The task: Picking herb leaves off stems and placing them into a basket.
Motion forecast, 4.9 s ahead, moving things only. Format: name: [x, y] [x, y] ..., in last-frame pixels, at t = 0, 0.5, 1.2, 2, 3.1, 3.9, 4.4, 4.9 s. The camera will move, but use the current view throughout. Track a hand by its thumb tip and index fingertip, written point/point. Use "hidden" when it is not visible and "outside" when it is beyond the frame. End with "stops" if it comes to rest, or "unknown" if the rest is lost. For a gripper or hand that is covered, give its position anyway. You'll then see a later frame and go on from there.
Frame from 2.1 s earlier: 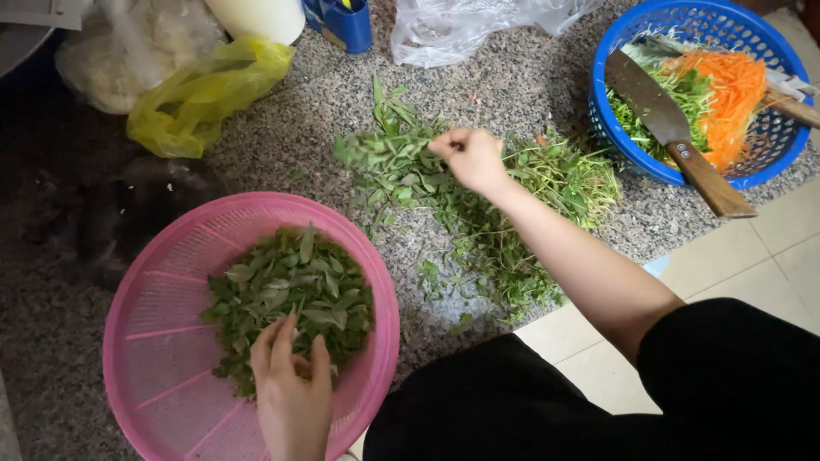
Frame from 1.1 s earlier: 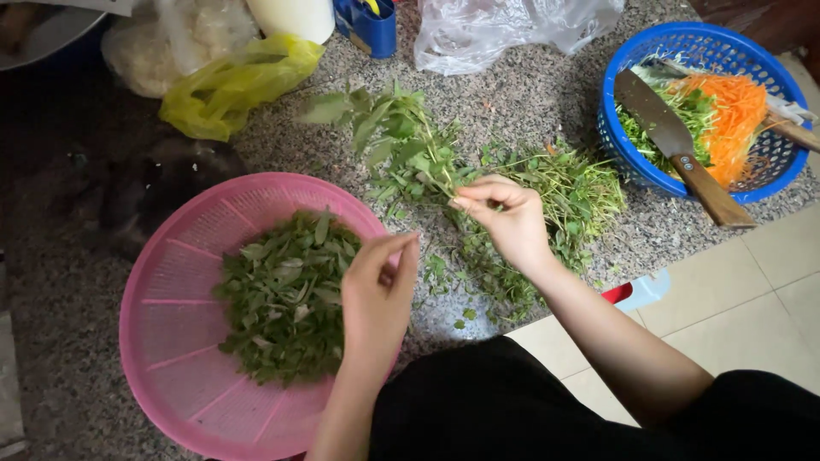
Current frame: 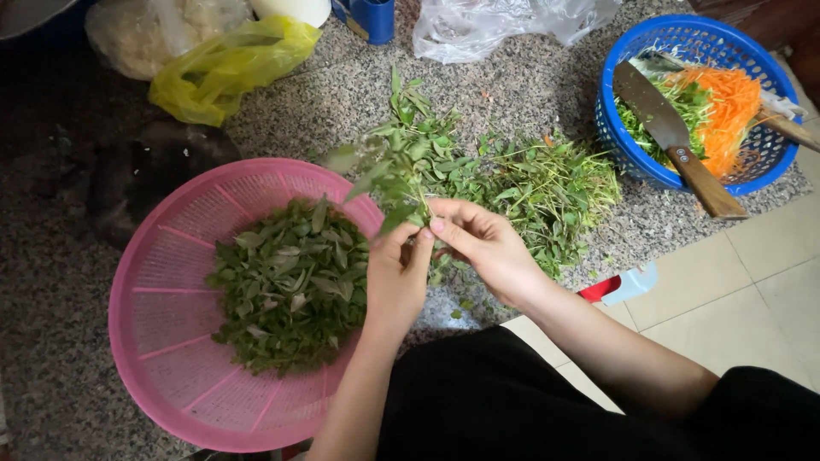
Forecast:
large branched herb sprig: [395, 182] [398, 192] [401, 191] [412, 189] [401, 199] [410, 167] [417, 181] [419, 167]
left hand: [431, 237]/[434, 241] [402, 239]/[405, 231] [413, 213]/[407, 205] [334, 251]/[291, 209] [368, 227]/[375, 223] [402, 209]/[409, 195] [407, 217]/[413, 179] [402, 236]/[403, 222]
right hand: [432, 222]/[426, 211] [440, 226]/[441, 214] [441, 232]/[438, 219] [453, 223]/[449, 216] [438, 231]/[433, 228] [451, 220]/[449, 212] [448, 222]/[443, 220] [469, 183]/[458, 192]

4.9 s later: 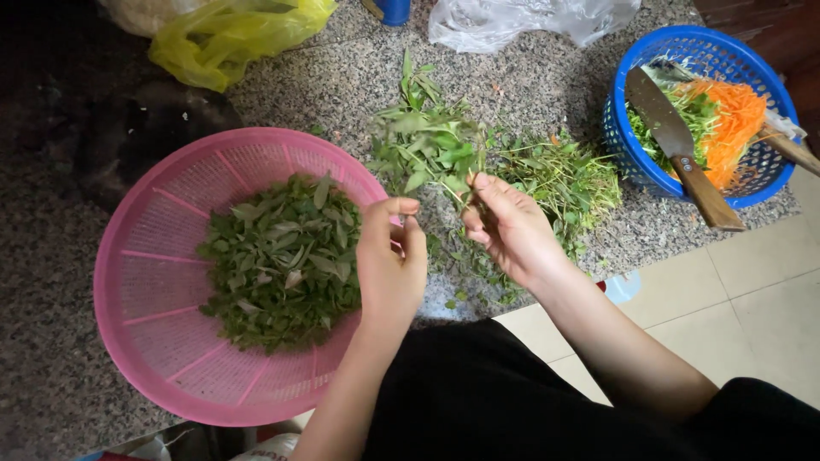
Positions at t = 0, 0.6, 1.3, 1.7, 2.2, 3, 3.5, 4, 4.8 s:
large branched herb sprig: [432, 156] [437, 159] [444, 161] [448, 162] [450, 164] [449, 165] [438, 168] [418, 181] [422, 187]
left hand: [410, 224]/[413, 210] [413, 197]/[410, 197] [377, 196]/[384, 193] [383, 195]/[389, 189] [395, 205]/[394, 200] [370, 219]/[375, 208] [411, 227]/[423, 219] [391, 215]/[395, 208] [384, 239]/[395, 205]
right hand: [481, 175]/[469, 183] [489, 174]/[476, 178] [489, 170]/[482, 182] [494, 171]/[489, 180] [493, 173]/[486, 184] [474, 179]/[469, 188] [457, 195]/[454, 207] [459, 207]/[453, 223] [451, 206]/[453, 220]

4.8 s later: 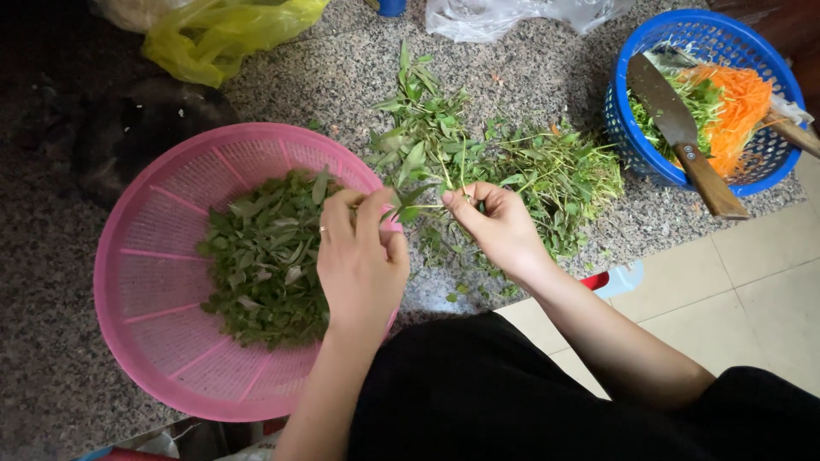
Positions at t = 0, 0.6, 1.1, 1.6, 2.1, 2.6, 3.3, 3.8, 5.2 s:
large branched herb sprig: [419, 179] [417, 177] [426, 168] [426, 169] [425, 171] [429, 163] [416, 151] [421, 151] [429, 148]
left hand: [381, 232]/[392, 197] [402, 212]/[409, 207] [329, 223]/[330, 220] [443, 200]/[430, 181] [423, 195]/[427, 189] [334, 206]/[336, 198] [404, 167]/[406, 180] [411, 168]/[405, 173] [457, 186]/[449, 180]
right hand: [448, 198]/[450, 213] [442, 202]/[445, 212] [450, 194]/[453, 202] [443, 210]/[444, 213] [444, 211]/[444, 212] [453, 206]/[453, 203] [450, 206]/[453, 202] [448, 202]/[450, 200] [453, 207]/[460, 180]

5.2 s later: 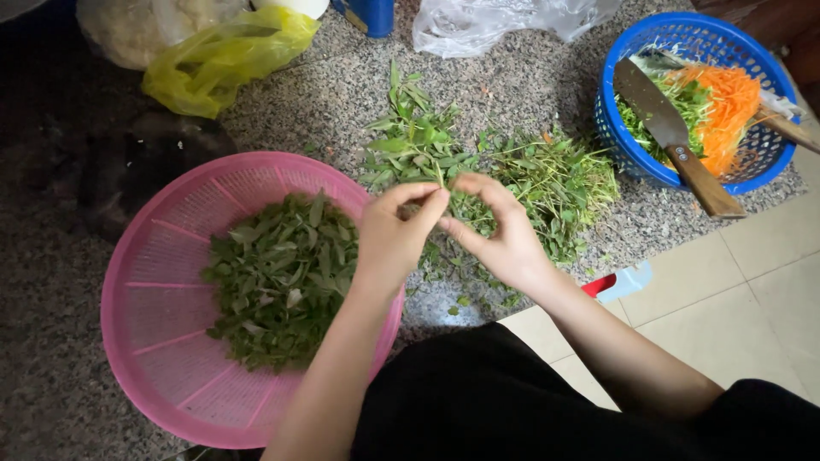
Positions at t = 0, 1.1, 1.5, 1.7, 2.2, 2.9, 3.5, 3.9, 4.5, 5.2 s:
large branched herb sprig: [416, 160] [409, 167] [410, 167] [412, 171] [419, 173] [435, 198] [426, 207] [467, 201] hidden hidden
left hand: [445, 197]/[438, 190] [441, 184]/[441, 173] [448, 188]/[448, 181] [441, 196]/[439, 187] [320, 215]/[320, 214] [414, 207]/[427, 194] [401, 195]/[404, 190] [354, 192]/[346, 175] [305, 241]/[303, 243] [380, 231]/[384, 225]
right hand: [443, 217]/[449, 190] [458, 198]/[452, 180] [451, 198]/[448, 198] [448, 200]/[447, 197] [458, 203]/[456, 197] [458, 210]/[456, 206] [446, 224]/[444, 222] [477, 204]/[470, 199] [455, 184]/[455, 186] [404, 195]/[401, 199]

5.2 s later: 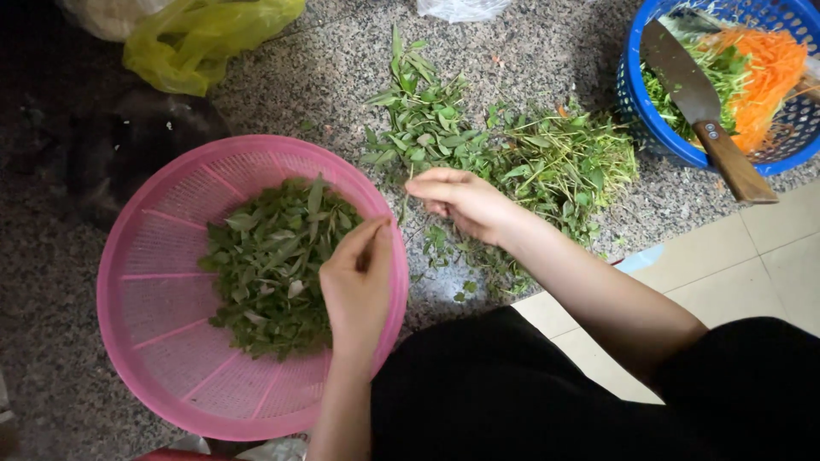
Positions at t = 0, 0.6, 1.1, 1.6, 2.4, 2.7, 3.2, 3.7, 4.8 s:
small thin herb stem: [407, 195] [419, 214] [438, 226] hidden hidden hidden hidden hidden hidden
herb sprig with long leaves: hidden hidden hidden hidden hidden hidden [390, 45] [400, 124] [422, 146]
left hand: [387, 231]/[391, 223] [423, 236]/[420, 226] [420, 248]/[420, 243] [314, 255]/[309, 249] [300, 269]/[295, 261] [307, 270]/[301, 262] [315, 266]/[311, 256] [364, 227]/[366, 212] [432, 201]/[390, 165]
right hand: [411, 185]/[408, 189] [420, 218]/[417, 222] [442, 226]/[439, 223] [543, 146]/[567, 167] [418, 89]/[417, 91] [410, 106]/[414, 103] [410, 68]/[411, 76] [443, 126]/[430, 134] [443, 203]/[435, 188]

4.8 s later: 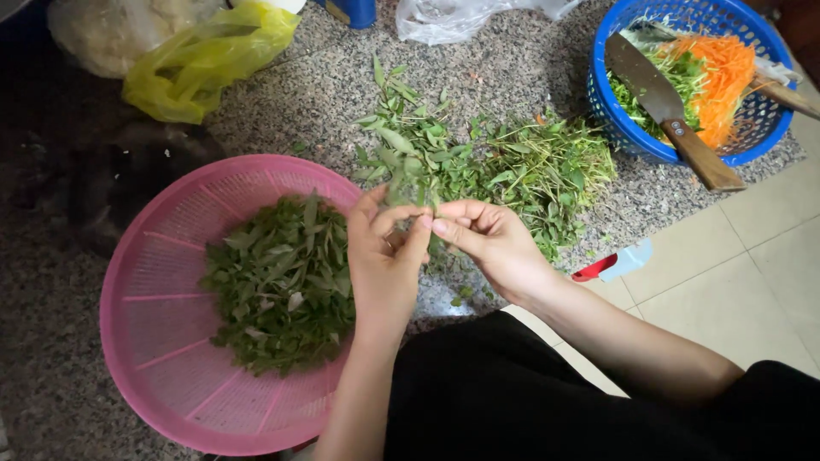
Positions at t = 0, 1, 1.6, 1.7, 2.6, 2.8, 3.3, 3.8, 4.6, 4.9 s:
herb sprig with long leaves: [413, 173] [440, 159] [412, 174] [411, 175] [442, 180] [444, 177] [417, 191] [411, 180] [384, 205] [380, 215]
left hand: [425, 223]/[385, 191] [404, 224]/[409, 219] [391, 212]/[394, 197] [404, 214]/[401, 198] [406, 206]/[409, 192] [415, 212]/[417, 207] [410, 221]/[412, 224] [339, 222]/[332, 211] [415, 217]/[414, 213] [413, 211]/[407, 212]
right hand: [435, 225]/[427, 211] [425, 230]/[426, 221] [420, 245]/[418, 234] [424, 249]/[419, 238] [426, 226]/[425, 223] [426, 229]/[425, 225] [426, 235]/[431, 226] [436, 216]/[430, 226] [431, 215]/[410, 198] [424, 222]/[418, 221]

